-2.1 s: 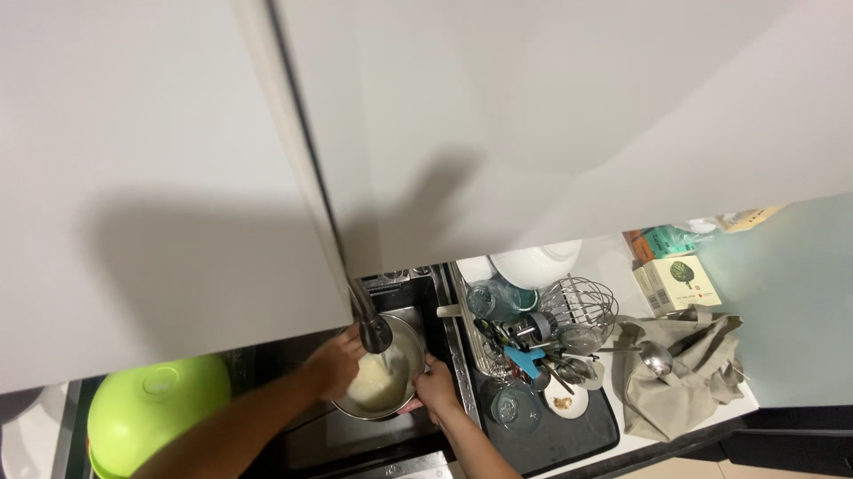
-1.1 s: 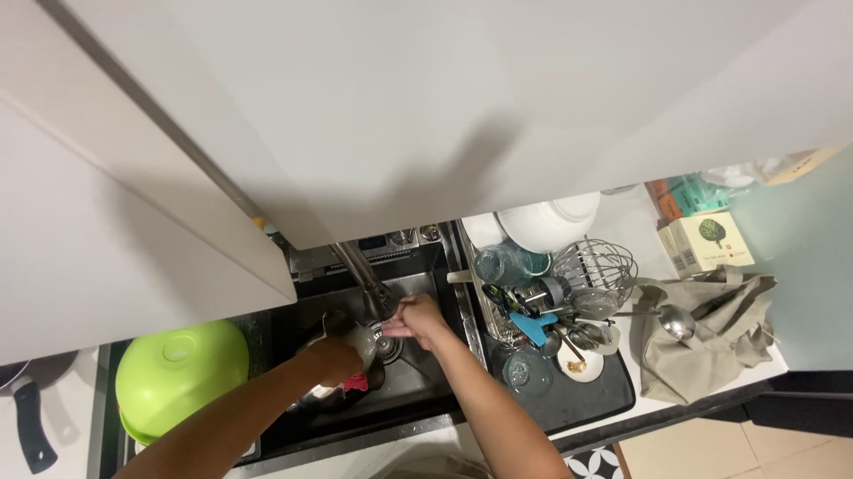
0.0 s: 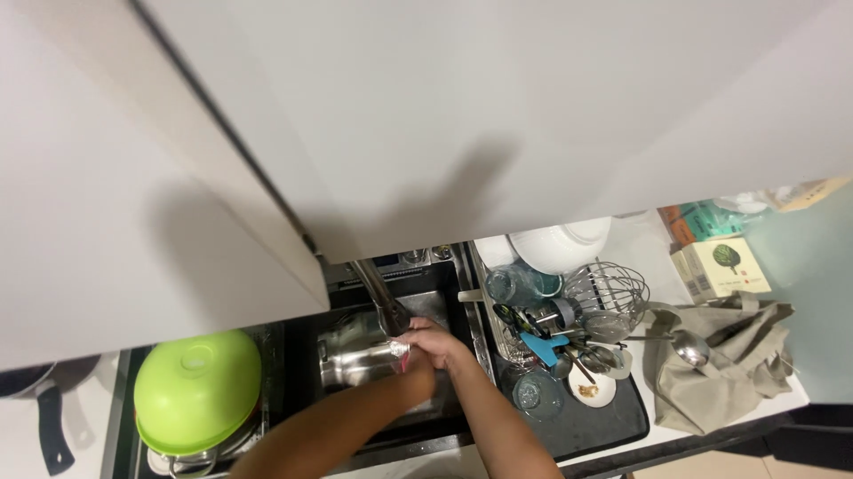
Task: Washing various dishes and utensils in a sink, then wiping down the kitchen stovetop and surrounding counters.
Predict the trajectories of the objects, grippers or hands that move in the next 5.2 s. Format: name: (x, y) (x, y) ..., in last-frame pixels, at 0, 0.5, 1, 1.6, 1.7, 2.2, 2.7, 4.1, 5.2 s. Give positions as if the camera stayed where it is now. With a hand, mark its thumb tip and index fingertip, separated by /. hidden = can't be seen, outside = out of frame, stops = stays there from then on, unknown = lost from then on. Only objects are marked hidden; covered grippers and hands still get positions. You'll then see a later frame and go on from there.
stainless steel mixing bowl: (357, 355) (394, 385) (395, 380) (394, 371) (396, 370) (372, 358) (368, 351) (385, 369) (384, 366)
pink dishcloth: (403, 357) (381, 349) (376, 359) (382, 351) (384, 351) (363, 362) (355, 377) (358, 368) (414, 349)
left hand: (420, 382)/(416, 380) (384, 366)/(385, 344) (417, 348)/(417, 342) (428, 343)/(429, 327) (420, 340)/(420, 330) (398, 357)/(382, 329) (388, 388)/(378, 355) (363, 356)/(352, 338) (405, 353)/(392, 337)
right hand: (396, 338)/(399, 334) (410, 325)/(393, 335) (438, 327)/(418, 326) (459, 324)/(427, 316) (456, 324)/(434, 318) (405, 335)/(400, 332) (420, 345)/(394, 348) (366, 365)/(385, 374) (424, 379)/(448, 348)

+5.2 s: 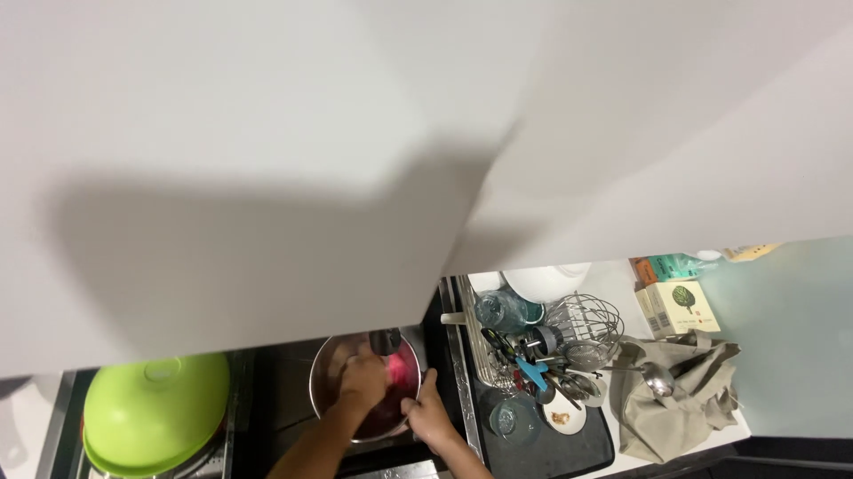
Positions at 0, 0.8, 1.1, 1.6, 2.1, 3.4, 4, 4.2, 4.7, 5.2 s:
stainless steel mixing bowl: (364, 386) (373, 377) (376, 379) (376, 383) (359, 383) (371, 387) (357, 391) (358, 386) (350, 383) (320, 416)
pink dishcloth: (396, 370) (392, 401) (384, 370) (327, 348) (272, 366) stops
left hand: (387, 373)/(374, 357) (396, 381)/(398, 385) (384, 354)/(384, 356) (337, 338)/(326, 345) (363, 389)/(354, 394) (396, 407)/(391, 410) (389, 361)/(388, 354) (390, 391)/(394, 381) (361, 431)/(348, 430) (237, 439)/(261, 433)
right hand: (405, 401)/(429, 370) (406, 398)/(421, 371) (408, 399)/(428, 372) (407, 400)/(432, 372) (399, 337)/(393, 335) (410, 378)/(420, 354) (403, 390)/(405, 341) (407, 382)/(404, 336) (394, 364)/(396, 360) (391, 369)/(387, 375)

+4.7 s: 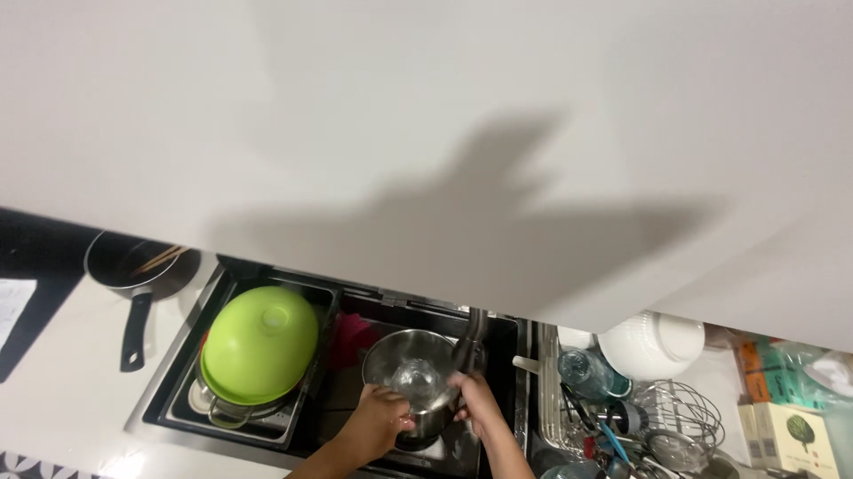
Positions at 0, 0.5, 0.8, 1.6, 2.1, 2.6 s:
stainless steel mixing bowl: (412, 382) (374, 403) (363, 391) (265, 305) (268, 309) (262, 311)
left hand: (415, 428)/(402, 422) (309, 393)/(327, 396) (288, 399)/(311, 391) (240, 317)/(211, 297) (267, 338)/(210, 305) (266, 339)/(209, 306)
right hand: (455, 380)/(455, 378) (445, 385)/(439, 390) (407, 437)/(426, 397) (286, 317)/(315, 289) (309, 313)/(324, 299) (377, 319)/(380, 311)

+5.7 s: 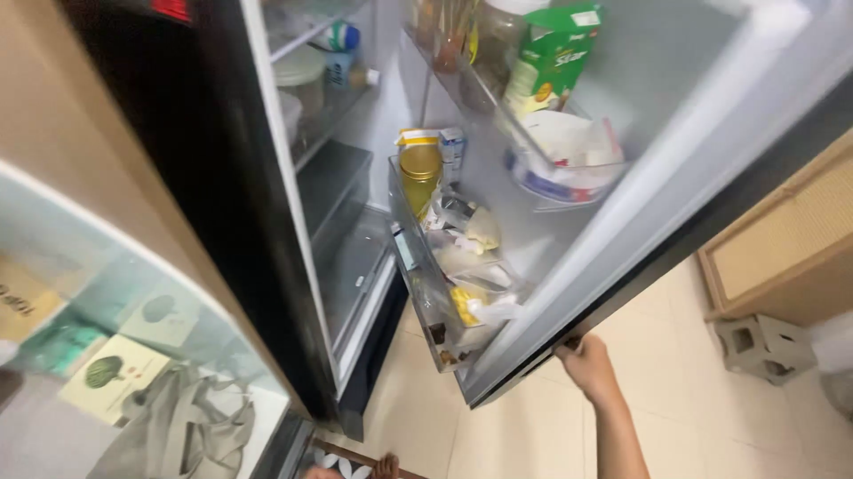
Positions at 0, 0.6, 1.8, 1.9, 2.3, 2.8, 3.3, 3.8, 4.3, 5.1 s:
black refrigerator door: (586, 213) (608, 205) hidden hidden (356, 208) (356, 208) hidden hidden hidden hidden
clear plastic outer piping bag: (477, 273) (477, 273) (299, 424) (255, 478) outside hidden hidden hidden hidden hidden
piping bag of pale yellow cream: hidden hidden (334, 441) (301, 465) outside outside outside hidden hidden hidden
small metal piping nozzle: hidden hidden (400, 379) (365, 378) outside outside hidden hidden hidden hidden
right hand: (556, 347)/(555, 337) (606, 357)/(613, 338) unknown

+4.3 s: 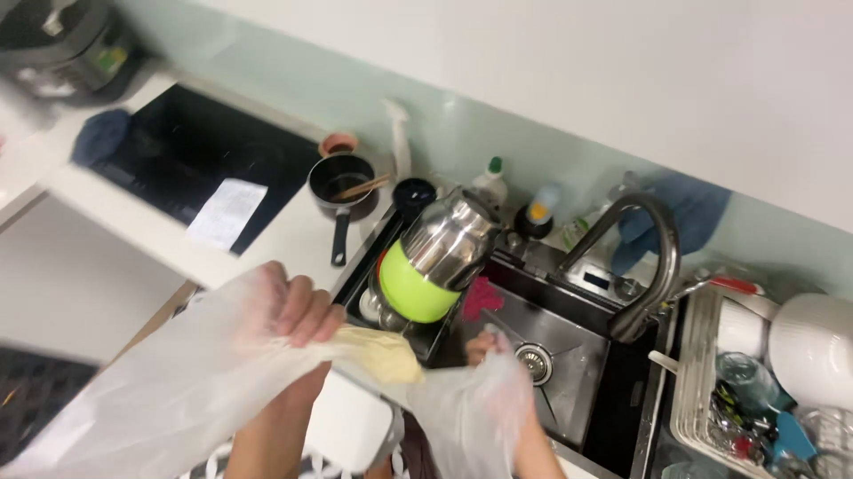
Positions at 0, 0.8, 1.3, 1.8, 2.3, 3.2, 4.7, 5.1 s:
clear plastic outer piping bag: (473, 412) (368, 407) (378, 426) outside outside outside (526, 275) (479, 260)
piping bag of pale yellow cream: (327, 349) (327, 322) (269, 340) (235, 367) (275, 370) (338, 405) hidden hidden
small metal piping nozzle: (493, 333) (359, 297) (329, 346) (359, 418) (361, 413) (411, 402) (550, 357) (574, 333)
white trash bin lid: (346, 419) (346, 419) (346, 419) (319, 404) (324, 413) (314, 451) (324, 397) (324, 397)
left hand: (284, 296)/(284, 308) (297, 310)/(312, 281) (272, 351)/(277, 333) (230, 380)/(238, 350) (280, 381)/(299, 348) (305, 462)/(295, 447) (532, 299)/(540, 300) (500, 276)/(464, 240)
right hand: (504, 353)/(497, 351) (370, 307)/(349, 310) (323, 365)/(320, 370) (357, 433)/(362, 424) (360, 428)/(364, 425) (405, 415)/(398, 415) (559, 340)/(542, 343) (569, 336)/(563, 324)

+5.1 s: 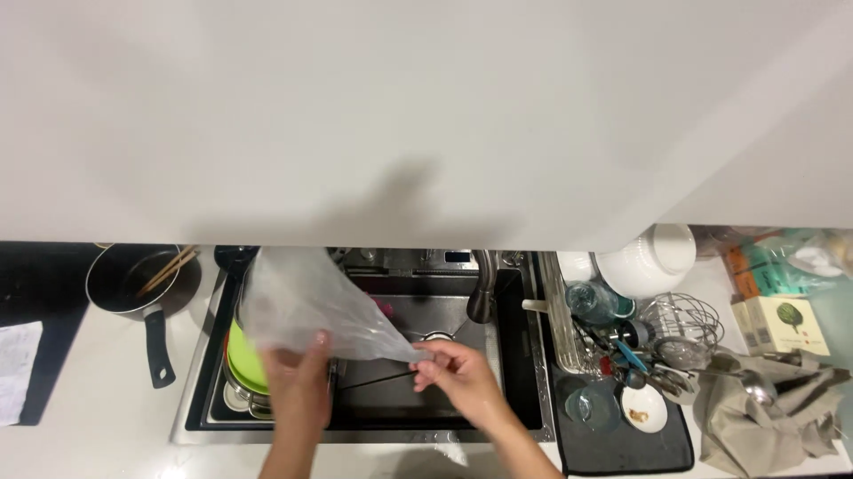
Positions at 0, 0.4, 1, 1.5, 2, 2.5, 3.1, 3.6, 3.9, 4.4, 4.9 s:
clear plastic outer piping bag: (313, 313) (323, 338) (369, 337) (381, 354) (244, 263) (206, 320) stops
small metal piping nozzle: (426, 355) (455, 348) (474, 334) (300, 405) (170, 458) outside (364, 394) (455, 323) (466, 333) (479, 332) (470, 336)
left hand: (327, 338)/(275, 311) (268, 352)/(286, 330) (334, 382)/(326, 343) (355, 394)/(356, 356) (180, 446)/(189, 430) outside/(240, 478) (417, 376)/(404, 333) (407, 324)/(404, 313) (464, 333)/(465, 328) (478, 340)/(484, 323) (463, 340)/(468, 333)
right hand: (422, 362)/(414, 350) (448, 364)/(448, 342) (475, 335)/(475, 324) (433, 354)/(442, 347) (272, 307)/(282, 302) (189, 398)/(201, 388) (425, 356)/(415, 357) (462, 323)/(458, 321) (472, 327)/(467, 326) (482, 318)/(477, 326) (472, 326)/(472, 332)

